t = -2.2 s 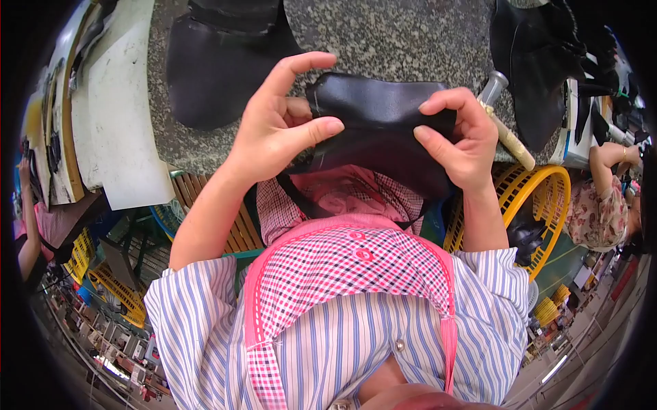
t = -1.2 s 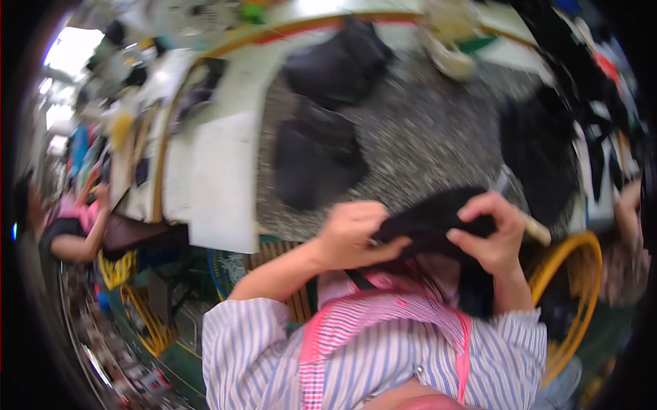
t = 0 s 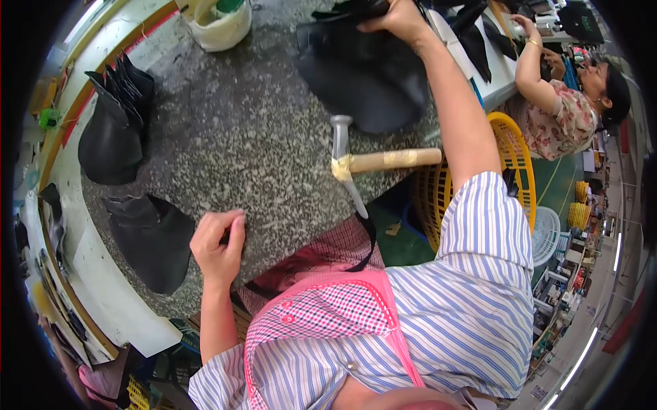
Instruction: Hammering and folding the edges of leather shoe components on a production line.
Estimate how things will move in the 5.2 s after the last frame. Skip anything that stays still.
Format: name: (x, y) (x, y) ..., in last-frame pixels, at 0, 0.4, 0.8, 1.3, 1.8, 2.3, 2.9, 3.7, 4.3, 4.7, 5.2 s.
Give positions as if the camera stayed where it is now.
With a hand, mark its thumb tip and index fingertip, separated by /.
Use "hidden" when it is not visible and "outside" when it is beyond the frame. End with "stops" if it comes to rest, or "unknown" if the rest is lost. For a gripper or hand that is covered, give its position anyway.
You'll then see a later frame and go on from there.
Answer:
stack of black leather shoe uppers: (361, 64) (458, 146) (498, 195) (491, 201) stops
black leather shoe upper with cross mark: (53, 213) (53, 213) (53, 213) (53, 213) (53, 213) (53, 213) (53, 213) hidden (280, 216) (282, 221) (277, 266)
left hand: (242, 217)/(241, 213) (230, 205)/(230, 199) (226, 201)/(224, 197) (249, 242)/(251, 237) (201, 256)/(200, 253) (206, 242)/(206, 236) (82, 273)/(75, 265) unknown

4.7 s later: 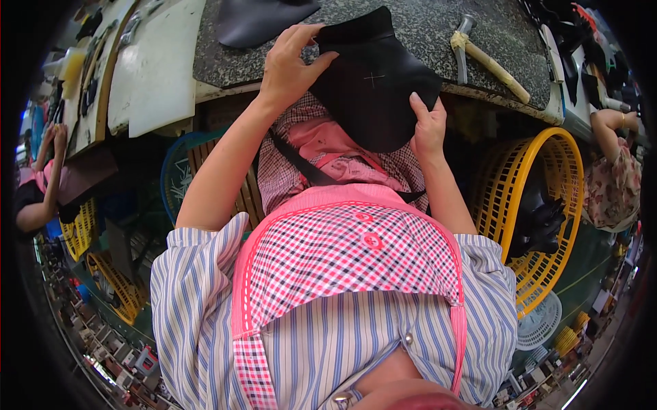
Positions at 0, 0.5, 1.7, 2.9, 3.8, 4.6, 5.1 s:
black leather shoe upper with cross mark: (375, 80) (359, 89) (356, 82) (358, 83) (380, 81) (370, 86) (363, 79)
left hand: (334, 53)/(324, 27) (327, 74)/(336, 65) (339, 96)/(337, 80) (329, 97)/(335, 84) (336, 94)/(344, 78) (324, 65)/(332, 47) (329, 61)/(329, 34)
right hand: (414, 94)/(414, 79) (376, 75)/(361, 53) (373, 77)/(362, 60) (370, 67)/(357, 51) (360, 50)/(370, 41) (360, 56)/(360, 43) (394, 44)/(396, 22)

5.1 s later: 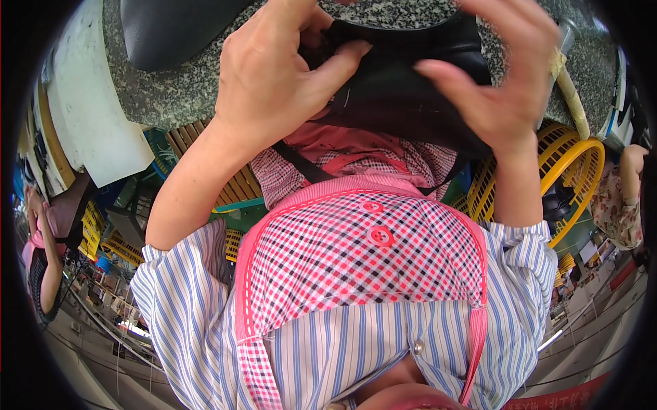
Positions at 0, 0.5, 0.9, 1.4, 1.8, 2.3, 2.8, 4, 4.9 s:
black leather shoe upper with cross mark: (406, 82) (416, 82) (421, 68) (412, 60) (410, 64) (403, 60) (397, 62) (389, 72) (399, 72)
hammer with taped wooden handle: (562, 78) (591, 77) (515, 28) (488, 34) (483, 70) (477, 54) (463, 78) (461, 80) (471, 75)
left hand: (350, 50)/(352, 3) (396, 10)/outside (376, 29)/(366, 21) (371, 33)/(371, 23) (364, 42)/(368, 33) (371, 36)/(362, 24) (357, 51)/(352, 35) (343, 39)/(322, 18) (348, 71)/(353, 32)
right hand: (473, 48)/(494, 17) (577, 95)/(580, 71) (511, 68)/(510, 51) (482, 77)/(477, 39) (463, 80)/(470, 62) (470, 86)/(471, 59) (442, 90)/(458, 73) (442, 93)/(461, 79) (474, 93)/(478, 67)

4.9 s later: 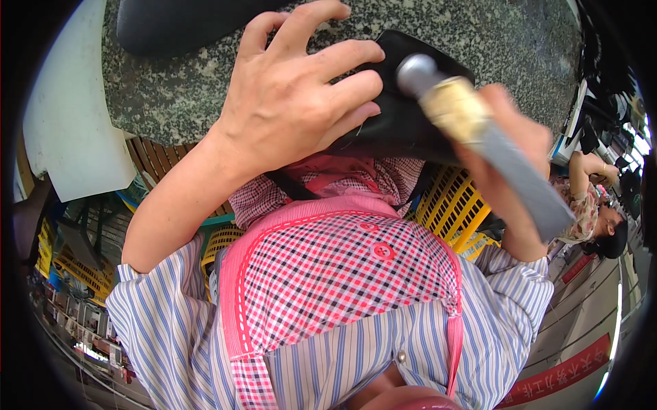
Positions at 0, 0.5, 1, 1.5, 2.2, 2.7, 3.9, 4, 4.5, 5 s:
black leather shoe upper with cross mark: (406, 108) (403, 102) (398, 102) (389, 103) (391, 78) (429, 116) (449, 122) (444, 121) (422, 97) (426, 99)
hammer with taped wooden handle: (459, 113) (486, 93) (442, 101) (423, 101) (427, 106) (527, 119) (520, 114) (520, 119) (547, 109) (564, 133)
left hand: (352, 98)/(370, 62) (382, 53)/(438, 3) (364, 100)/outside (362, 108)/outside (364, 97)/outside (388, 106)/outside (414, 112)/(493, 0) (409, 112)/outside (376, 93)/(428, 44) (433, 73)/(429, 59)
right hand: (464, 132)/(472, 110) (480, 112)/(489, 88) (446, 123)/(450, 86) (439, 114)/(443, 87) (416, 121)/(421, 103) (513, 157)/(519, 123) (497, 139)/(498, 111) (496, 141)/(494, 111) (540, 115)/(547, 114) (435, 132)/(468, 72)

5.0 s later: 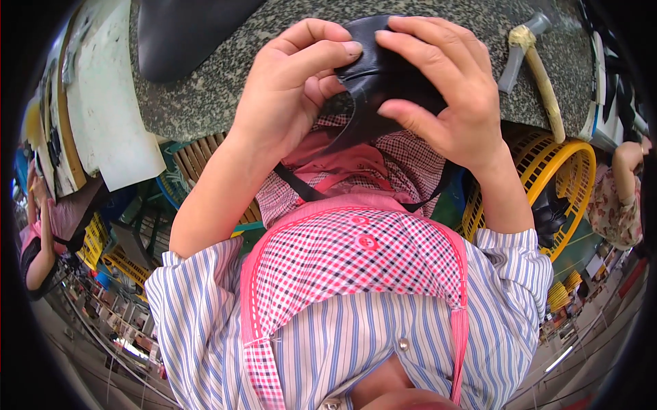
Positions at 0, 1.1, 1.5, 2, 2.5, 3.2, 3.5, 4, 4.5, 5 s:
black leather shoe upper with cross mark: (380, 82) (354, 108) (369, 103) (381, 104) (415, 55) outside stops
black leather shoe upper: (190, 33) (190, 33) (190, 33) (190, 33) (190, 33) (361, 136) (367, 116) (344, 112) (362, 102) (357, 89)
hammer with taped wooden handle: (532, 56) (532, 56) (532, 56) (532, 56) (532, 56) (532, 56) (516, 53) (408, 133) (429, 128) (426, 129)
left hand: (354, 51)/(349, 42) (343, 84)/(340, 84) (337, 91)/(333, 40) (353, 105)/(348, 91) (350, 89)/outside (381, 107)/(378, 51) (342, 115)/(355, 74) (353, 103)/(353, 80) (341, 117)/(361, 101) (347, 83)/(358, 66)
right hand: (384, 105)/(383, 37) (373, 95)/(375, 77) (412, 87)/(410, 73) (414, 88)/(405, 70) (459, 32)/outside (541, 67)/(548, 58) (516, 81)/(525, 71) (440, 160)/(440, 134) (448, 176)/(449, 151) (443, 172)/(447, 151)

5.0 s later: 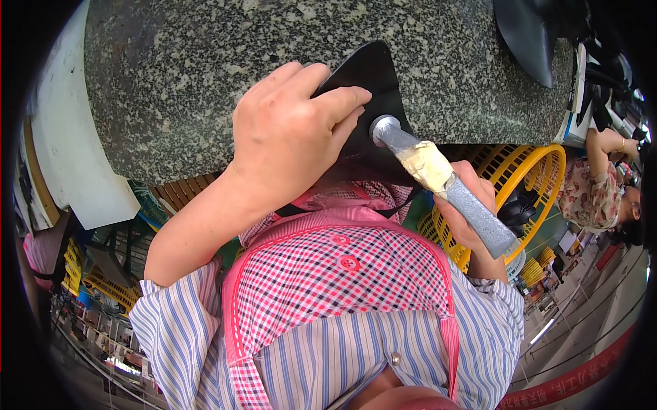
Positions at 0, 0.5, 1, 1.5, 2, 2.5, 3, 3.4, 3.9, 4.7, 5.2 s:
black leather shoe upper: (361, 123) (372, 123) (369, 130) (370, 124) (370, 118) (363, 132) (361, 111) (361, 109) (357, 119) (344, 106) (342, 105)
hammer with taped wooden handle: (429, 169) (444, 115) (432, 163) (435, 126) (442, 126) (406, 166) (427, 131) (371, 166) (384, 170) (366, 119) (357, 163)
left hand: (347, 110)/(361, 94) (352, 103)/(360, 92) (339, 125)/(356, 107) (309, 130)/(326, 111) (316, 115)/(329, 100) (292, 152)/(313, 131) (293, 121)/(311, 101) (291, 142)/(295, 122) (270, 144)/(289, 117) (285, 117)/(289, 102) (269, 116)/(271, 104)
right hand: (435, 196)/(440, 176) (463, 151)/(469, 136) (440, 184)/(445, 165) (449, 179)/(445, 150) (431, 158)/(446, 138) (419, 193)/(427, 174) (442, 151)/(447, 114) (409, 185)/(422, 173) (409, 185)/(419, 174) (404, 132)/(409, 112) (389, 174)/(403, 165)

